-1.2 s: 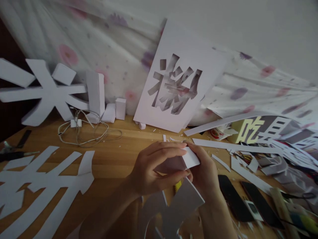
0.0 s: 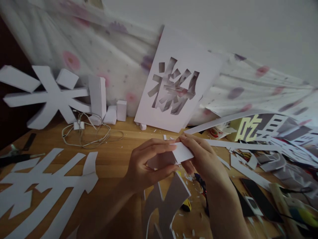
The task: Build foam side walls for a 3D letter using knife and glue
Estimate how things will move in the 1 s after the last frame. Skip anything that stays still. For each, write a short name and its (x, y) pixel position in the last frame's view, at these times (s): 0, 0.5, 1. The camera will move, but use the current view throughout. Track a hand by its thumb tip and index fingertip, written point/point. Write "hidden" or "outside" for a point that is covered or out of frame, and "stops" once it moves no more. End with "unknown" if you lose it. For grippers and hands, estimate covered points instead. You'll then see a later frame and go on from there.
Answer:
white foam character cutout with curved side wall: (164, 199) (165, 197) (172, 192)

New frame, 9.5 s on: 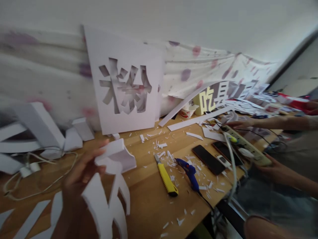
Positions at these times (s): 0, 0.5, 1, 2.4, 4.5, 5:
white foam character cutout with curved side wall: hidden (127, 196) (125, 194) (55, 235) (107, 214) (113, 210)
small rectangular white foam piece: hidden (142, 151) (142, 152) (118, 140) (139, 160) (133, 161)

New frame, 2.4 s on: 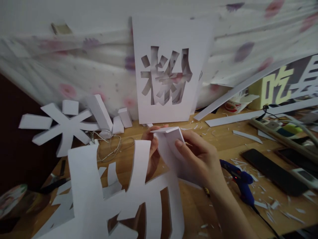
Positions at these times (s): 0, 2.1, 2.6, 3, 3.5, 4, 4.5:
white foam character cutout with curved side wall: (122, 199) (148, 194) (152, 197) stops
small rectangular white foam piece: (165, 130) (176, 153) (168, 152) (166, 151) (170, 154) stops
right hand: (175, 143)/(169, 135) (180, 163)/(176, 154) (174, 165)/(169, 153) (173, 160)/(170, 149) (173, 161)/(172, 149) (173, 159)/(173, 152) (173, 160)/(172, 153)

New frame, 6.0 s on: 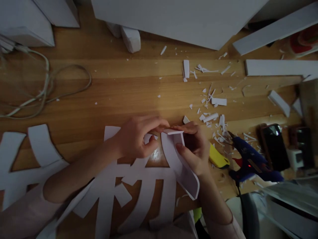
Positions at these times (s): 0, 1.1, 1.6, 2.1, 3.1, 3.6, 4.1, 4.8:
small rectangular white foam piece: (173, 133) (162, 120) (167, 128) (211, 227) hidden hidden hidden hidden
blue hot glue gun: (252, 161) (252, 161) (307, 186) hidden hidden hidden hidden hidden
left hand: (151, 138)/(170, 128) (159, 121)/(162, 113) (163, 126)/(168, 122) (201, 216)/(213, 210) unknown
right hand: (176, 144)/(178, 133) (255, 183)/(271, 183) (274, 177)/(266, 170) unknown

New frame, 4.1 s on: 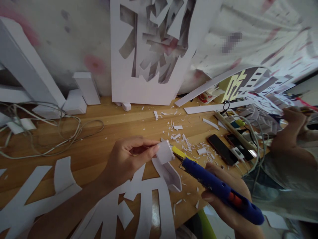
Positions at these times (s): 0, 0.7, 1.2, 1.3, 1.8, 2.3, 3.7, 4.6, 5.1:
small rectangular white foam piece: (164, 152) (163, 147) (163, 145) (163, 144) (164, 145) (164, 145) (162, 142) (161, 141) (155, 136)
blue hot glue gun: (221, 188) (221, 190) (220, 189) (222, 191) (220, 190) (218, 191) (211, 197) (203, 199) (232, 152)
left hand: (158, 149)/(162, 144) (155, 144)/(158, 139) (153, 140)/(154, 136) (154, 141)/(154, 138) (155, 144)/(155, 143) (156, 143)/(155, 142) (153, 139)/(152, 139) (155, 140)/(151, 141) (151, 136)/(143, 133)
right hand: (200, 194)/(205, 186) (199, 194)/(205, 185) (197, 193)/(203, 186) (200, 194)/(203, 186) (198, 191)/(205, 188) (194, 194)/(204, 188) (188, 201)/(197, 190) (183, 196)/(193, 188) (223, 151)/(224, 158)

